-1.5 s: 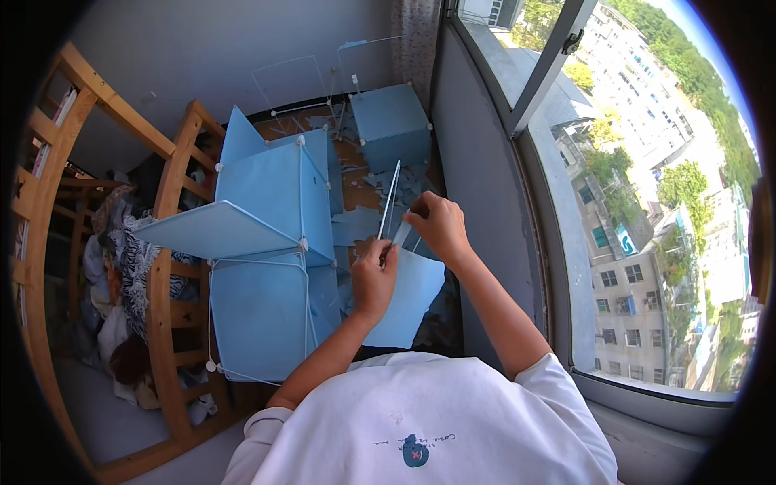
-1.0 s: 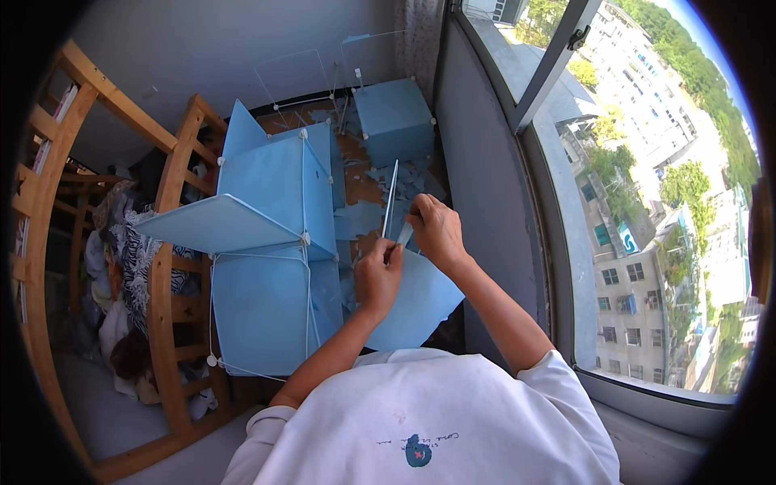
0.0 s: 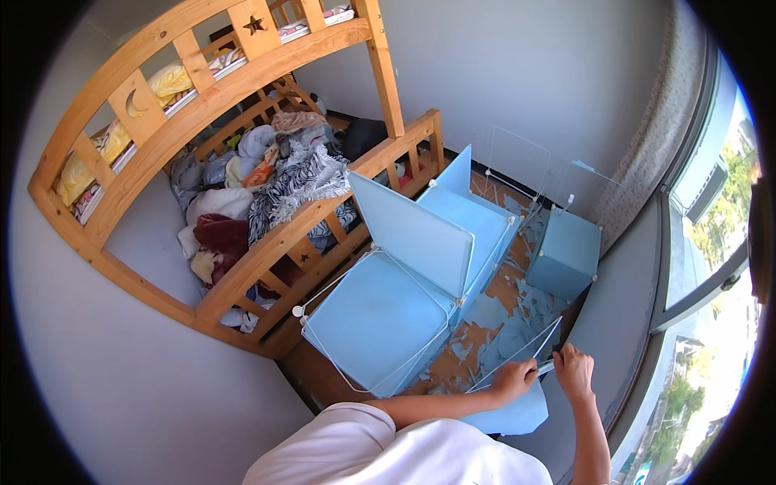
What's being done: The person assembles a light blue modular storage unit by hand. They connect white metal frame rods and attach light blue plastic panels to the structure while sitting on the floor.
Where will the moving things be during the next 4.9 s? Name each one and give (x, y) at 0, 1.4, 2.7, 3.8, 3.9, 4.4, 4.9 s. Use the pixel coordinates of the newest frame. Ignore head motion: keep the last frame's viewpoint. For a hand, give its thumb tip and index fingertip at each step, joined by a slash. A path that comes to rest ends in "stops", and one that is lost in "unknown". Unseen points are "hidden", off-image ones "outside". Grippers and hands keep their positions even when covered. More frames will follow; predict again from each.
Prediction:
white wire frame with blue plastic remnants: (524, 360) (533, 344) (533, 340) (536, 331) (541, 336) (536, 328) (566, 325)
bare white wire frame: (503, 367) (498, 333) (509, 344) (478, 367) (484, 367) (469, 362) (475, 361)
torn light blue plastic sheet: (512, 410) (499, 405) (499, 406) (494, 406) (485, 413) (486, 402) (515, 403)
left hand: (537, 372)/(531, 371) (517, 350)/(514, 358) (530, 337)/(521, 345) (498, 375)/(495, 374) (496, 376)/(493, 374) (490, 374)/(484, 376) (489, 371)/(488, 369)
right hand: (556, 355)/(566, 359) (533, 348)/(528, 348) (522, 350)/(525, 348) (519, 351)/(514, 345) (526, 353)/(519, 347) (535, 355)/(528, 347) (565, 347)/(556, 338)

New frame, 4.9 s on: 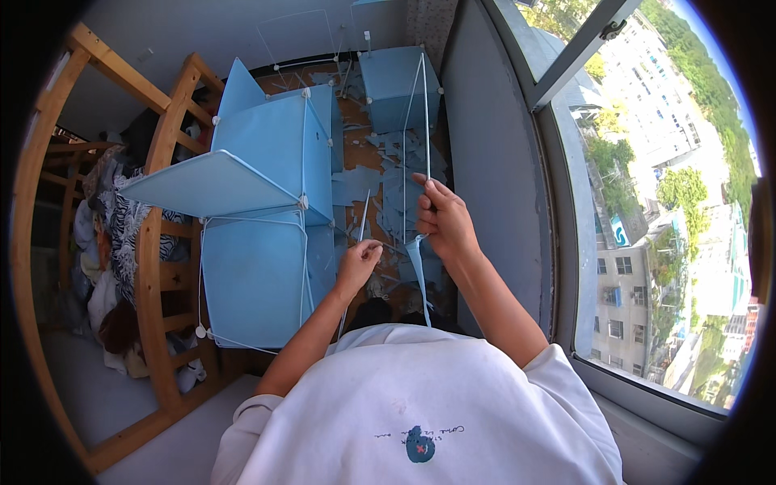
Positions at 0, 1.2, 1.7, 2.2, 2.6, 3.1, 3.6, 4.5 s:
white wire frame with blue plastic remnants: (416, 158) (432, 188) (425, 196) (410, 198) (412, 202) (387, 177) (375, 214) (424, 239)
bare white wire frame: (360, 249) (254, 298) (263, 286) (269, 283) (270, 283) (251, 277) stops
torn light blue plastic sheet: (420, 273) (438, 288) (430, 292) (417, 297) (417, 297) (415, 298) (422, 308) (435, 317)
left hand: (379, 249)/(378, 247) (167, 355)/(175, 349) (195, 340)/(200, 335) (201, 320)/(203, 317) (199, 313)/(195, 312) (404, 246)/(406, 241) (373, 192)/(386, 198) (364, 167)/(372, 175)
right hand: (431, 182)/(415, 177) (468, 183)/(457, 178) (465, 191)/(453, 186) (450, 196)/(440, 194) (446, 201)/(436, 199) (400, 183)/(388, 179) (380, 267)/(391, 264) (414, 258)/(427, 263)

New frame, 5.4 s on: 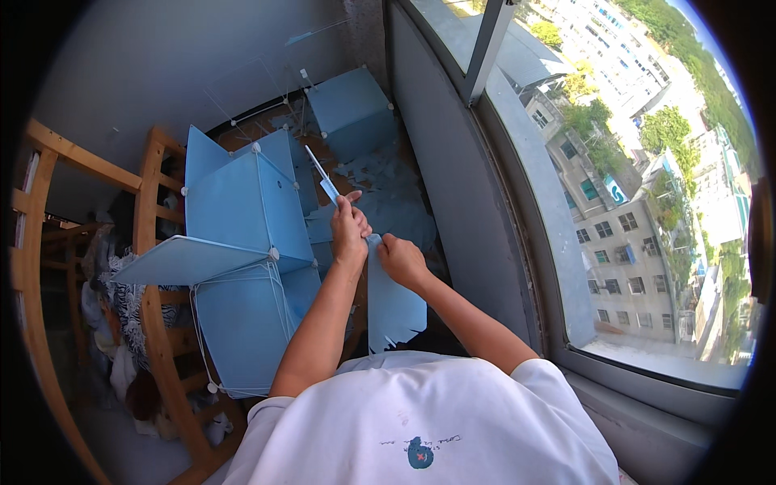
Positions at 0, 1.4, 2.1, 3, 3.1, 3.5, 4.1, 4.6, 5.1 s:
white wire frame with blue plastic remnants: (342, 212) (316, 213) (340, 227) (334, 241) (333, 233) (337, 227) (381, 209) (366, 232) (319, 218)
torn light blue plastic sheet: (394, 297) (332, 284) (321, 310) (320, 306) (321, 302) (331, 302) (368, 299) (364, 308) (345, 308)
left hand: (339, 196)/(361, 195) (291, 179)/(306, 170) (314, 191)/(336, 180) (324, 203)/(337, 207) (322, 199)/(336, 204) (324, 200)/(335, 194) (300, 204)/(310, 201) (313, 193)/(325, 187) (335, 202)/(347, 197)
right hand: (378, 245)/(386, 250) (439, 241)/(444, 246) (353, 257)/(335, 250) (326, 276)/(323, 271) (328, 271)/(329, 268) (338, 259)/(337, 255) (325, 264)/(330, 260) (342, 250)/(349, 251) (362, 251)/(362, 253)

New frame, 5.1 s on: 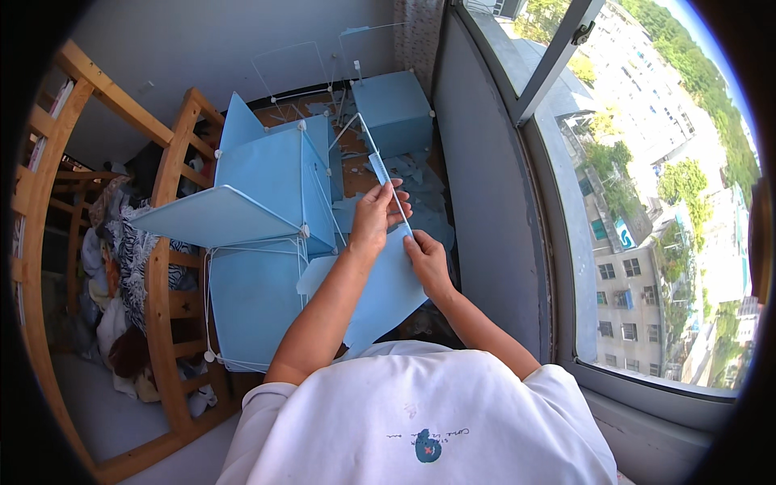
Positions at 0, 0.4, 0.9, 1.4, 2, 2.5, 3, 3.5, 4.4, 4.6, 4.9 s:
white wire frame with blue plastic remnants: (370, 200) (382, 204) (396, 224) (410, 238) (408, 232) (409, 216) (386, 214) (365, 233) (397, 265) stops
torn light blue plastic sheet: (378, 291) (381, 288) (391, 303) (385, 288) (361, 299) (360, 277) (358, 275) (382, 270) (446, 234) (449, 227) (449, 223)
left hand: (391, 187)/(402, 186) (409, 234)/(405, 228) (417, 248)/(414, 240) (408, 246)/(405, 248) (395, 263)/(384, 267) (372, 219)/(370, 215) (370, 221)/(361, 221) (377, 222)/(372, 222) (411, 210)/(410, 202) (420, 222)/(421, 220) (423, 230)/(417, 232)
right hand: (406, 239)/(403, 242) (416, 234)/(410, 239) (407, 206)/(400, 213) (405, 191)/(397, 193) (414, 173)/(407, 172) (383, 210)/(369, 206) (379, 218)/(373, 219) (397, 209)/(396, 206) (455, 222)/(454, 220) (462, 205)/(460, 210) (461, 194)/(460, 201)

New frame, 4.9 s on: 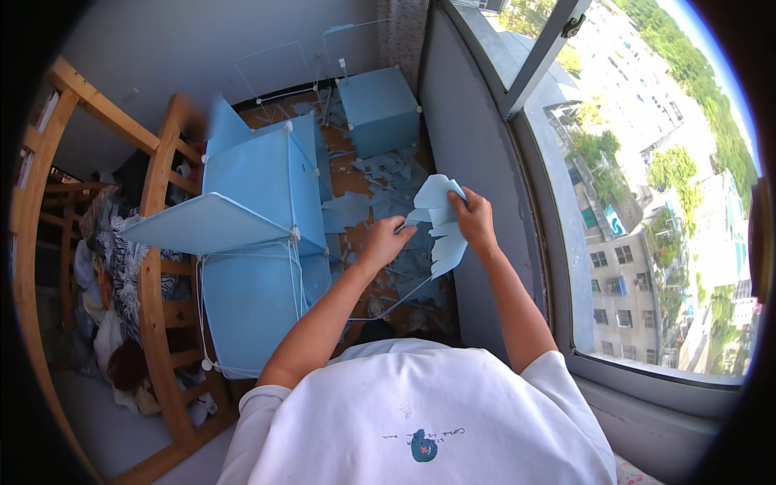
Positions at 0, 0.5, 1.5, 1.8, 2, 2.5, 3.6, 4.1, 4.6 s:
white wire frame with blue plastic remnants: (390, 267) (394, 265) (400, 264) (403, 258) (408, 257) (401, 262) (395, 243) (432, 234) (432, 245)
torn light blue plastic sheet: (441, 221) (439, 209) (434, 203) (431, 207) (441, 215) (433, 213) (417, 189) (407, 196) (408, 210)
left hand: (415, 229)/(409, 231) (417, 223)/(417, 216) (381, 187)/(386, 185) (382, 187)/(391, 164) (381, 182)/(392, 157) (384, 184)/(387, 167) (377, 176)/(377, 172) (370, 184)/(368, 188) (380, 195)/(384, 201)
right hand: (453, 192)/(452, 198) (454, 182)/(448, 186) (451, 187)/(447, 187) (445, 192)/(438, 178) (455, 193)/(445, 179) (443, 192)/(438, 181) (379, 193)/(368, 199) (382, 211)/(379, 203) (402, 204)/(393, 198)

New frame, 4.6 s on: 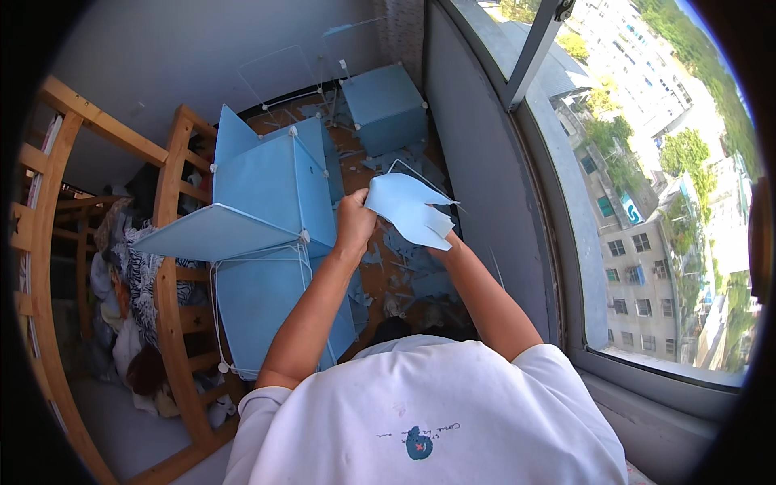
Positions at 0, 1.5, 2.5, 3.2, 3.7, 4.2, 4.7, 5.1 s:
white wire frame with blue plastic remnants: (436, 242) (432, 228) (432, 243) (425, 248) (452, 241) (432, 256) (445, 285) (448, 274)
torn light blue plastic sheet: (410, 209) (434, 216) (427, 242) (411, 253) (412, 244) (389, 222) (386, 221) (365, 236)
left hand: (381, 195)/(385, 201) (404, 227)/(400, 232) (388, 248)/(385, 247) (369, 258)/(367, 260) (368, 256)/(371, 260) (366, 248)/(356, 218) (361, 237)/(356, 232) (342, 260)/(331, 237)
right hand: (404, 203)/(395, 198) (412, 225)/(413, 210) (391, 244)/(391, 246) (386, 264)/(378, 268) (387, 252)/(372, 261) (354, 249)/(352, 248) (362, 265)/(360, 271) (359, 278)/(359, 290)

